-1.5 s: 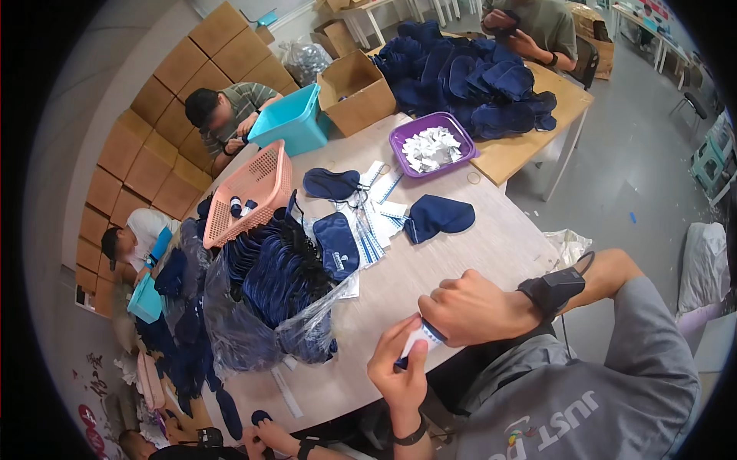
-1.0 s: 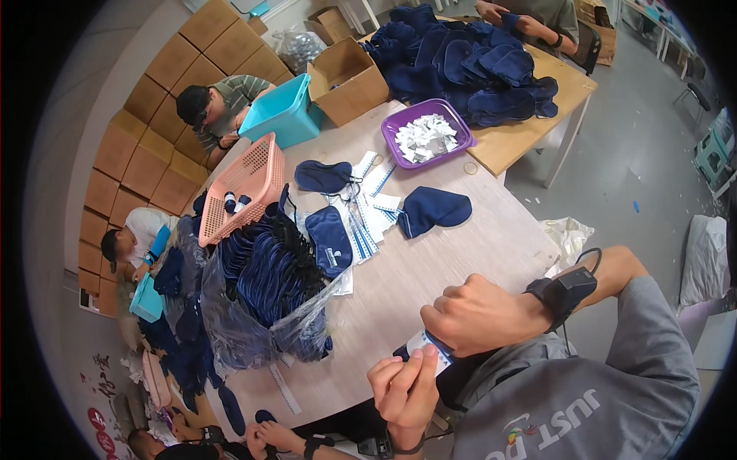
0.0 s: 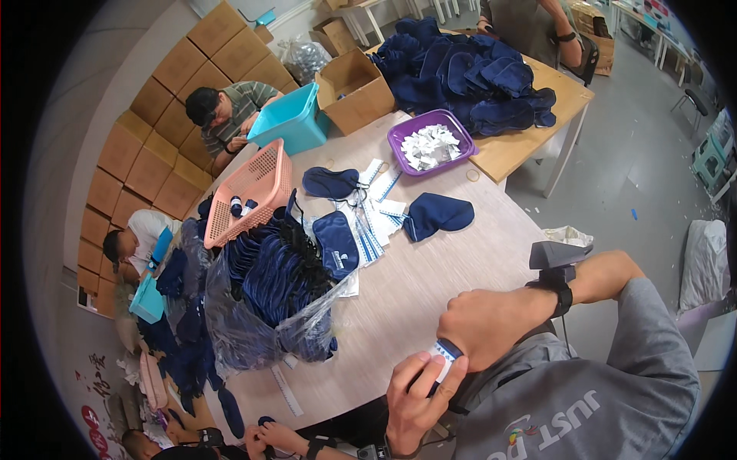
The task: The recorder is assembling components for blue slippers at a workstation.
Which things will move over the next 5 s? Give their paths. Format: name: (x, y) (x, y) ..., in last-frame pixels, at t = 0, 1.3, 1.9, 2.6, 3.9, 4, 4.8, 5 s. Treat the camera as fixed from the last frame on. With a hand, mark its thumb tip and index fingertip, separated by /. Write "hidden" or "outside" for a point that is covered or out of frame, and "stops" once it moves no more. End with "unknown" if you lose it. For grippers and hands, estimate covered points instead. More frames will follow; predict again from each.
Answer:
rolled navy bundle with white paper band: (441, 361) (505, 341) (521, 326) (549, 302) (557, 260) (536, 268) hidden hidden
navy fabric slipper: (438, 215) (438, 215) (438, 215) (438, 215) (438, 215) (438, 215) (426, 244) (432, 296)
left hand: (456, 371)/(463, 363) (496, 362)/(449, 345) (515, 346)/(513, 332) (536, 320)/(536, 303) (462, 314)/(456, 310) (454, 314)/(448, 310) (422, 349)/(408, 337) (464, 344)/(442, 318)
right hand: (457, 364)/(464, 344) (517, 363)/(475, 332) (528, 350)/(492, 320) (563, 311)/(529, 282) (557, 272)/(563, 255) (548, 287)/(550, 270) (439, 268)/(428, 261) (459, 292)/(453, 282)

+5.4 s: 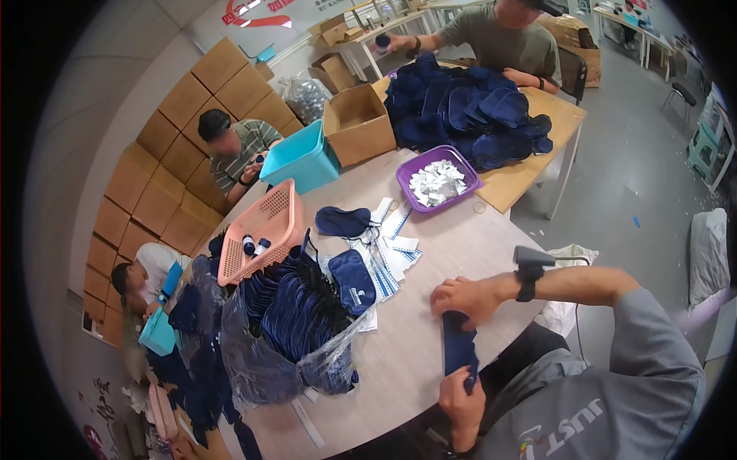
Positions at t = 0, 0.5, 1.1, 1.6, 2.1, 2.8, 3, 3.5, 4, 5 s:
navy fabric slipper: (459, 345) (433, 335) (426, 329) (423, 333) (418, 333) (417, 327) (416, 336) (421, 334) (420, 333) (421, 340)
navy fabric slipper: hidden hidden hidden hidden hidden (440, 103) (412, 95) (383, 257) (376, 254) (471, 307)
navy fabric slipper: hidden hidden hidden hidden hidden (435, 107) (404, 103) (349, 268) (415, 257) (415, 257)
left hand: (476, 371)/(468, 370) (437, 379)/(409, 378) (477, 363)/(464, 345) (464, 362)/(460, 344) (455, 359)/(450, 350) (451, 365)/(446, 359) (452, 363)/(445, 357) (448, 361)/(440, 355) (462, 358)/(455, 349) (506, 353)/(502, 340)
right hand: (461, 319)/(438, 310) (432, 285)/(418, 271) (398, 321)/(412, 322) (465, 241)/(470, 244) (451, 127)/(450, 126) (435, 113)/(443, 108) (411, 104)/(420, 95) (390, 258)/(395, 250) (392, 253)/(402, 250) (443, 276)/(449, 247)

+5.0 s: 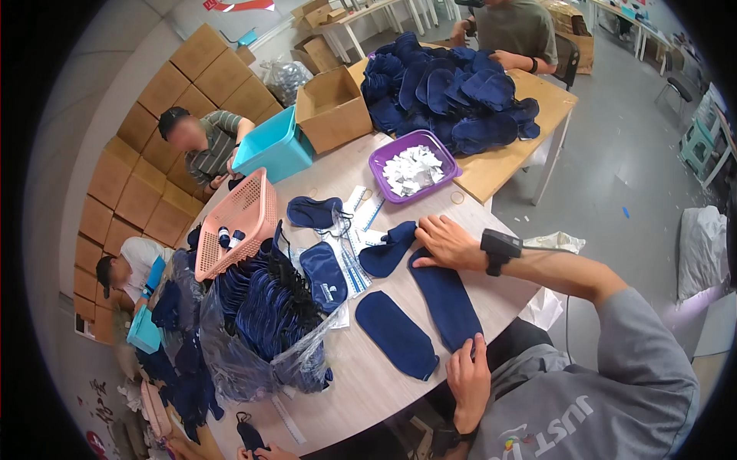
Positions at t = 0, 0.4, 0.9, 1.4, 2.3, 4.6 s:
navy fabric slipper: (447, 302) (457, 343) (435, 304) (434, 317) (435, 324) (427, 314)
left hand: (483, 351)/(479, 338) (441, 379)/(432, 379) (462, 351)/(454, 334) (491, 368)/(476, 347) (476, 353)/(459, 338) (446, 353)/(442, 349)
right hand: (417, 269)/(424, 239) (472, 308)/(457, 293) (418, 294)/(418, 276) (404, 313)/(388, 280) (404, 309)/(392, 288) (464, 360)/(465, 349)

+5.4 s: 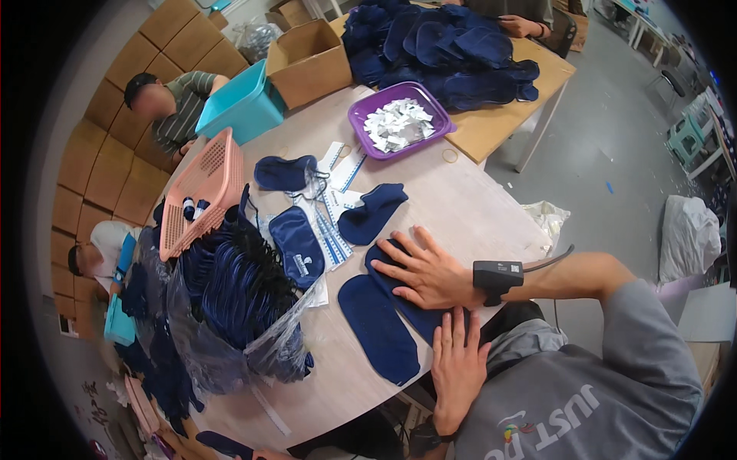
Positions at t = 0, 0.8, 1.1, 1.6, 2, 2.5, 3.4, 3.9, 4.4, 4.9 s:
navy fabric slipper: (378, 329) (394, 346) (413, 299) (410, 288) (408, 287) (408, 287) (408, 288) (409, 289) (409, 290) (413, 301)
left hand: (490, 342)/(474, 310) (417, 378)/(417, 370) (445, 342)/(448, 327) (441, 336)/(443, 316) (437, 334)/(439, 329) (436, 312)/(420, 305) (434, 308)/(423, 311) (447, 335)/(449, 321) (454, 336)/(454, 317) (455, 350)/(460, 334)
right hand: (395, 289)/(376, 261) (362, 309)/(362, 297) (373, 262)/(368, 248) (372, 255)/(373, 241) (398, 299)/(380, 270) (398, 298)/(378, 271) (395, 298)/(377, 271) (395, 298)/(378, 271) (393, 277)/(387, 263) (386, 261)/(384, 253)

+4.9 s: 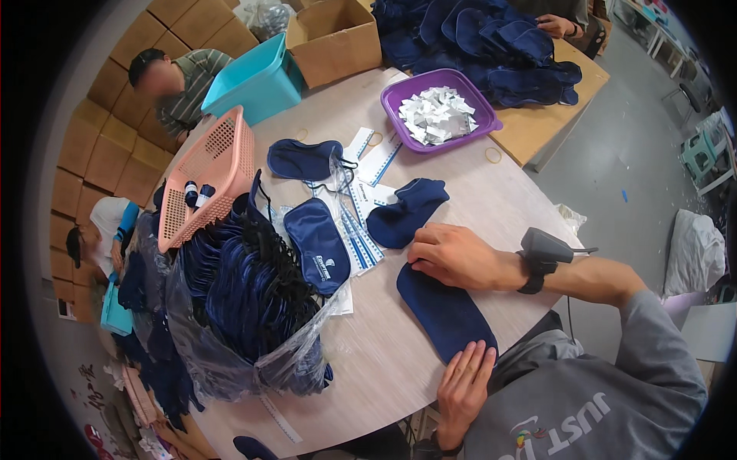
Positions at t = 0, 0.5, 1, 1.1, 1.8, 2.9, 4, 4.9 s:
navy fabric slipper: (446, 313) (445, 311) (443, 314) (442, 314) (451, 328) (458, 302) (464, 321) (470, 324)
left hand: (483, 364)/(490, 349) (484, 365)/(487, 349) (473, 364)/(479, 349) (475, 368)/(480, 350) (480, 376)/(494, 357) (448, 349)/(423, 338) (484, 349)/(483, 339) (507, 360)/(496, 332)
right hand: (418, 269)/(417, 259) (414, 262)/(410, 251) (417, 301)/(398, 269) (415, 301)/(393, 269) (420, 293)/(444, 285) (539, 306)/(553, 305) (452, 316)/(459, 312) (425, 294)/(424, 310)

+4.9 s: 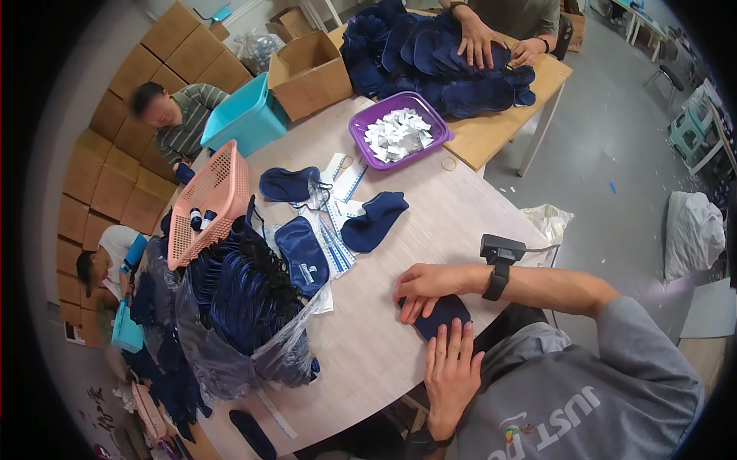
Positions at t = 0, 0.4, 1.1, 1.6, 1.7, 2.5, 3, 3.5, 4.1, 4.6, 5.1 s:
navy eye mask with white logo: (302, 255) (302, 255) (306, 246) (298, 259) (348, 286) (411, 373) (347, 345) (401, 348) (384, 371) (354, 386) (373, 367)
left hand: (482, 350)/(468, 324) (461, 351)/(435, 329) (466, 336)/(449, 315) (358, 349)/(344, 338) (342, 363)/(330, 358) (424, 352)/(375, 353) (418, 395)/(387, 385) (389, 348)/(369, 339) (394, 362)/(391, 365) (379, 377)/(368, 386) (393, 365)/(378, 370)
right hand: (397, 292)/(399, 307) (427, 199)/(424, 217) (335, 271)/(326, 263) (357, 232)/(356, 231) (389, 247)/(387, 243) (402, 380)/(385, 355) (321, 288)/(303, 276) (394, 358)/(383, 351) (352, 362)/(333, 343) (385, 409)/(396, 384) (407, 387)/(414, 368)

